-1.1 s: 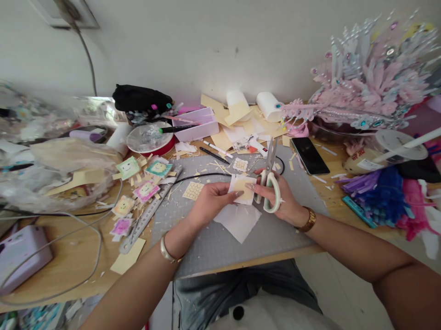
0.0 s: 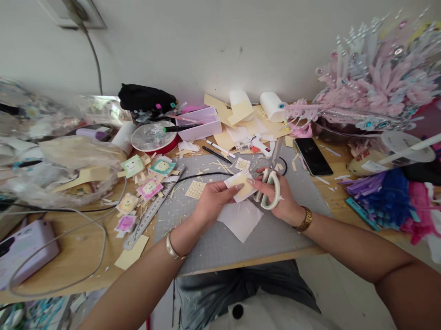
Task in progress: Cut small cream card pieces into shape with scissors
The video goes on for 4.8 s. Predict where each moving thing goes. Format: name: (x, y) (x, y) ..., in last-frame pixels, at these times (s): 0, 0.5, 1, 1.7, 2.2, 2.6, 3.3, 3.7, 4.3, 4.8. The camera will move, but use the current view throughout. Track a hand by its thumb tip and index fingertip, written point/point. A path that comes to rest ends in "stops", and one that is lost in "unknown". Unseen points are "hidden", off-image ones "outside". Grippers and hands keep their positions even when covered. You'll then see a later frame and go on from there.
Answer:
scissors with white and pale green handles: (271, 176) (268, 181) (257, 206) (255, 208) (257, 207) (254, 208) (253, 204) stops
small cream card with white backing: (241, 186) (224, 172) (220, 170) (220, 171) (217, 169) stops
left hand: (243, 186)/(243, 189) (226, 173)/(228, 174) (218, 171)/(221, 170) (220, 171)/(221, 170) (215, 170)/(219, 168) stops
right hand: (251, 181)/(258, 173) (260, 179)/(253, 183) (246, 214)/(251, 218) (243, 217)/(248, 220) (253, 225)/(245, 221) (246, 219)/(242, 214) (244, 213)/(243, 212) stops

